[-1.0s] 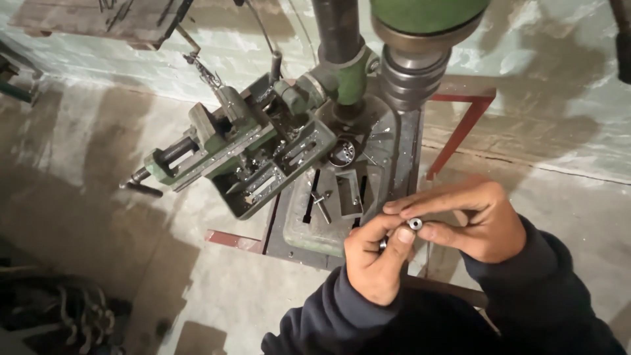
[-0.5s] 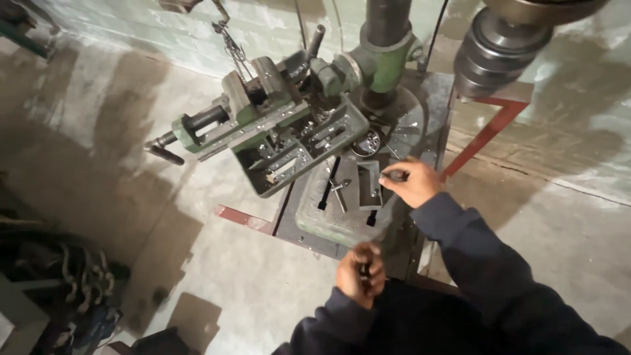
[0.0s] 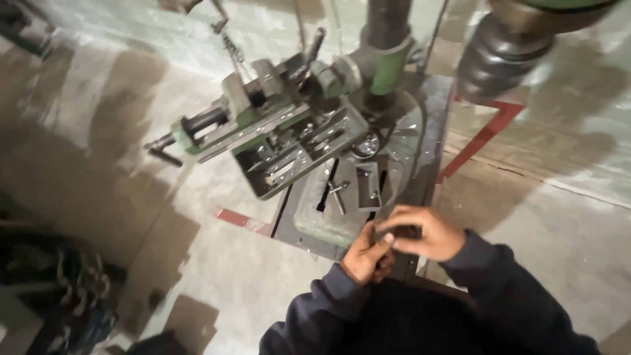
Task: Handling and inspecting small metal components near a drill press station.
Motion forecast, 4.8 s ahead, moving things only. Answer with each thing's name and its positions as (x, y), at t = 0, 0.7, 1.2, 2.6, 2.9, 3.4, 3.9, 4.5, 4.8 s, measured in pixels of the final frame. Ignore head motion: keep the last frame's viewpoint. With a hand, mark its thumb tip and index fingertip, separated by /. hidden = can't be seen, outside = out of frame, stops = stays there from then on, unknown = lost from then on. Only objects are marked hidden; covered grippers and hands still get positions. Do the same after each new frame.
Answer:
small steel bushing: (386, 234) (443, 157) (452, 111) (449, 110) (449, 110) (449, 110) (449, 110) (445, 110) (449, 133)
left hand: (386, 233)/(388, 222) (428, 159)/(431, 178) (441, 118)/(448, 138) (439, 116)/(444, 141) (439, 117)/(447, 136) (441, 115)/(446, 141) (442, 115)/(448, 142) (434, 118)/(442, 144) (422, 136)/(429, 162)
right hand: (391, 242)/(380, 228) (445, 171)/(440, 152) (460, 117)/(447, 99) (459, 115)/(441, 109) (459, 115)/(439, 107) (461, 115)/(441, 111) (460, 115)/(441, 105) (455, 119)/(433, 109) (452, 142)/(443, 120)

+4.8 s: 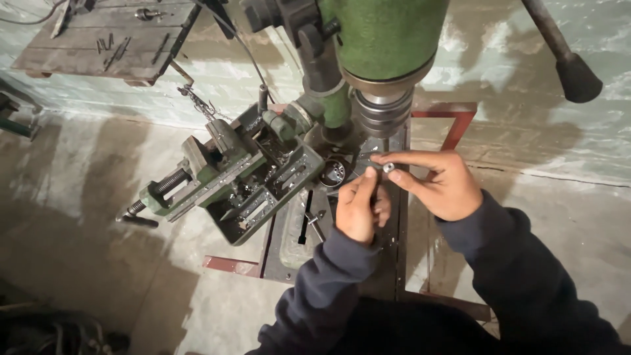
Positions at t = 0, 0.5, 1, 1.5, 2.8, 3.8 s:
small steel bushing: (388, 168) (389, 180) (400, 213) (413, 246) (422, 282) (429, 285)
left hand: (370, 171)/(381, 194) (387, 186)/(392, 190) (394, 219)/(397, 212) (404, 255)/(407, 248) (402, 294)/(411, 275) (411, 296)/(388, 280)
right hand: (392, 175)/(381, 158) (400, 190)/(386, 167) (406, 220)/(400, 199) (413, 257)/(413, 227) (431, 286)/(426, 268) (439, 288)/(432, 265)

